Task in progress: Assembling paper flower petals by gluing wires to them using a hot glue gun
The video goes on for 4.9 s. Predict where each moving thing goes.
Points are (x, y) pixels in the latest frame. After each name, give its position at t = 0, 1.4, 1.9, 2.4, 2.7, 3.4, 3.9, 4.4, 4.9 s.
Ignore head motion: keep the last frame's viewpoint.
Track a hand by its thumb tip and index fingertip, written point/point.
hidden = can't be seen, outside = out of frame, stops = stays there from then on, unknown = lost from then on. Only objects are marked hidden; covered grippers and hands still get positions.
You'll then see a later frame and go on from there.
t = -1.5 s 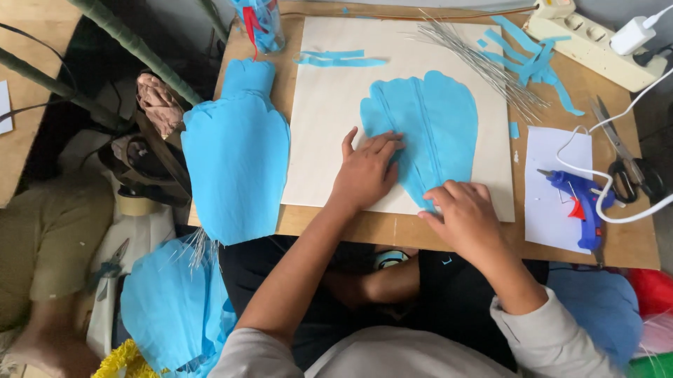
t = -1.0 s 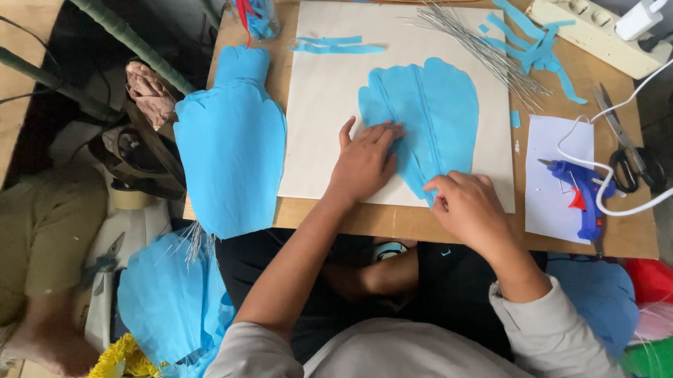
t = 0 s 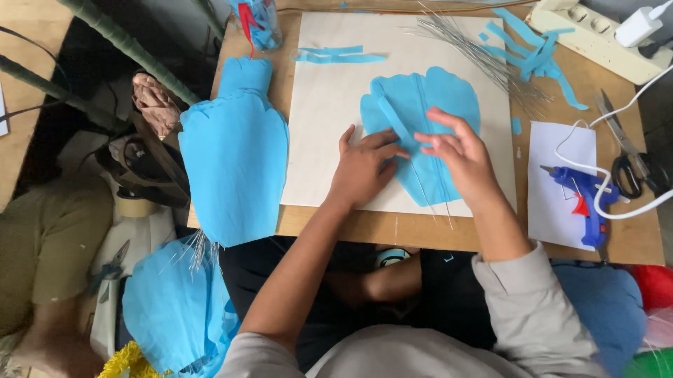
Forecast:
blue hot glue gun: (586, 193) (475, 175) (454, 163) (444, 162) (447, 165) (451, 171) (452, 176) (455, 184) (458, 189)
left hand: (393, 167)/(402, 159) (423, 191)/(392, 124) (421, 191)/(400, 142) (420, 193)/(399, 141) (421, 193)/(400, 141) (424, 196)/(401, 141) stops
right hand: (436, 141)/(431, 120) (473, 196)/(483, 180) (452, 175)/(471, 169) (439, 175)/(458, 172) (441, 177)/(461, 174) (444, 185)/(464, 181) (446, 191)/(467, 185) (450, 200)/(472, 193) (457, 204)/(479, 198)

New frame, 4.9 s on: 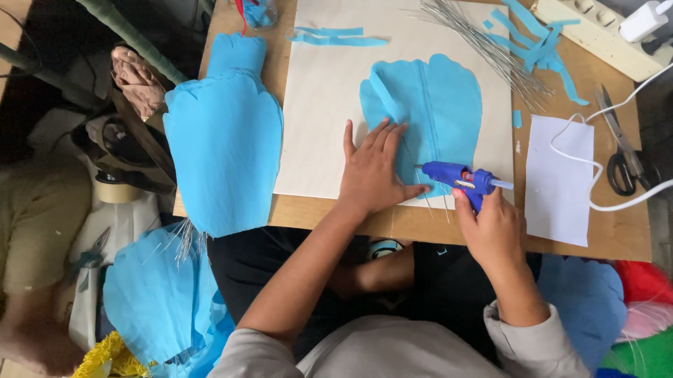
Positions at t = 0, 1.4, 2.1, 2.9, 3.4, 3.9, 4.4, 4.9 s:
blue hot glue gun: (461, 180) (467, 196) (465, 201) (578, 182) (578, 192) stops
narrow blue paper strip: (385, 94) (385, 94) (385, 94) (385, 94) (381, 96) (396, 124) (398, 133) (399, 135)
left hand: (426, 189)/(405, 127) (424, 201)/(403, 126) (425, 200)/(404, 125) (429, 200)/(391, 120) stops
right hand: (457, 194)/(479, 188) (458, 211)/(485, 208) (462, 219)/(480, 200) (581, 200)/(596, 200) (397, 128)/(399, 114) (417, 146)/(416, 139) (427, 187)/(420, 179) (431, 196)/(420, 186)

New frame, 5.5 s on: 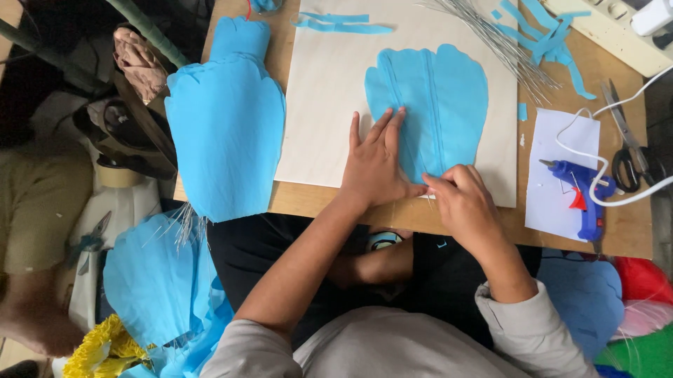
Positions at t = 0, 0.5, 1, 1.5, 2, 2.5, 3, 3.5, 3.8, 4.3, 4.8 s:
left hand: (426, 190)/(401, 114) (427, 189)/(400, 114) (422, 187)/(400, 117) (416, 184)/(399, 113) (413, 180)/(398, 111) (424, 187)/(402, 108) (409, 133)/(403, 99) (402, 95)/(395, 57) (411, 175)/(421, 153) (421, 198)/(426, 177) (417, 199)/(426, 175)
right hand: (437, 190)/(422, 179) (433, 193)/(424, 186) (410, 158)/(410, 146) (403, 165)/(411, 141) (412, 190)/(414, 155) (425, 198)/(417, 169) (418, 199)/(417, 168) (432, 188)/(423, 164) (444, 180)/(422, 166) (575, 204)/(582, 200) (576, 199)/(597, 202)

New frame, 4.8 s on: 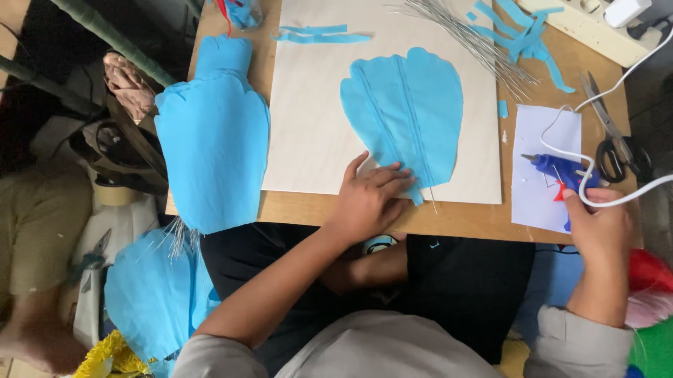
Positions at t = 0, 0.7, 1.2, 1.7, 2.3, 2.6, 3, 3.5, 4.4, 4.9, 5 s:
blue hot glue gun: (568, 177) (532, 212) (466, 214) (516, 207) (456, 211) (459, 209) (462, 213) (461, 217) (530, 199) (576, 180) (577, 181)
left hand: (403, 204)/(411, 180) (405, 182)/(401, 181) (400, 191)/(405, 175) (407, 194)/(404, 184) (403, 183)/(400, 178) stops
right hand: (568, 196)/(589, 198) (537, 229)/(539, 215) (462, 228)/(494, 216) (517, 217)/(529, 215) (450, 225)/(483, 216) (454, 226)/(484, 216) (456, 231)/(490, 218) (454, 233)/(490, 218) (526, 221)/(546, 212) (581, 197)/(597, 207) (579, 196)/(590, 203)

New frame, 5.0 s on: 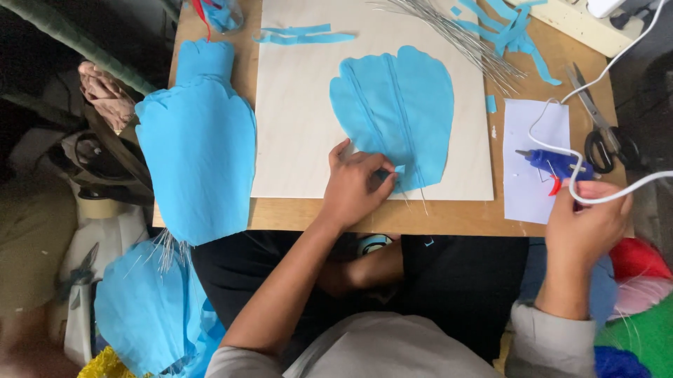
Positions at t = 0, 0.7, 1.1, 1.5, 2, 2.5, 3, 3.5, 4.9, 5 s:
black-handled scissors: (599, 124) (599, 124) (599, 124) (599, 124) (599, 124) (599, 124) (599, 124) (599, 124) (614, 270) (534, 279)
blue paper petal with wire ribs: (394, 112) (394, 112) (394, 112) (394, 112) (394, 112) (394, 112) (394, 112) (394, 112) (395, 127) (395, 128)
narrow blue paper strip: (373, 124) (373, 128) (375, 130) (376, 130) (373, 123) (373, 123) (373, 123) (373, 123) (369, 137) (369, 139)
left hand: (391, 176)/(388, 175) (389, 179)/(388, 175) (392, 182)/(388, 175) (395, 188)/(391, 175) (390, 183)/(392, 173) (385, 154)/(371, 115) (354, 94)/(342, 61) (397, 195)/(406, 163) (377, 232)/(381, 204) (376, 226)/(378, 208)
right hand: (564, 184)/(575, 191) (407, 195)/(403, 189) (408, 203)/(403, 200) (408, 204)/(402, 197) (397, 215)/(396, 192) (398, 212)/(396, 194) (400, 207)/(393, 183) (410, 208)/(408, 194) (617, 324)/(598, 268) (553, 331)/(537, 280)

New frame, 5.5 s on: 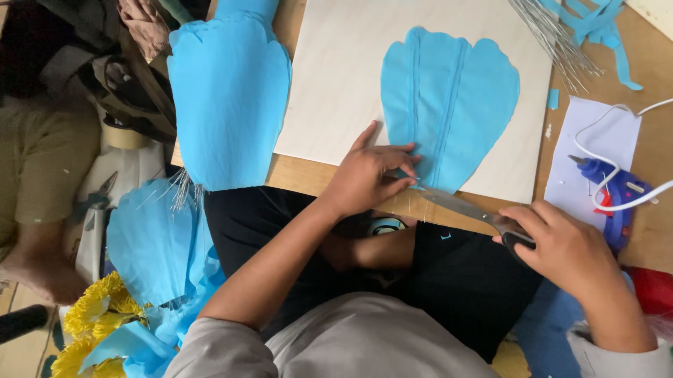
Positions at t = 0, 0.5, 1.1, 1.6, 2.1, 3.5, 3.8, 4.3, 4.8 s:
black-handled scissors: (486, 217) (476, 211) (476, 218) outside outside outside stops
narrow blue paper strip: (415, 107) (414, 105) (441, 59) stops
long blue paper strip: outside outside outside outside outside (569, 145) (579, 230) (524, 300) (457, 282)
left hand: (409, 187)/(410, 179) (410, 184)/(409, 180) (409, 180)/(409, 176) (349, 167)/(347, 161) (372, 144)/(371, 142) (579, 124)/(559, 97) (584, 237)/(576, 211) (546, 285)/(526, 269) (475, 225)/(463, 218)
right hand: (516, 242)/(507, 215) (500, 231)/(491, 201) (507, 241)/(489, 212) outside outside (487, 258)/(485, 253) (539, 294)/(648, 275) (536, 304)/(476, 274) (456, 318)/(431, 317)

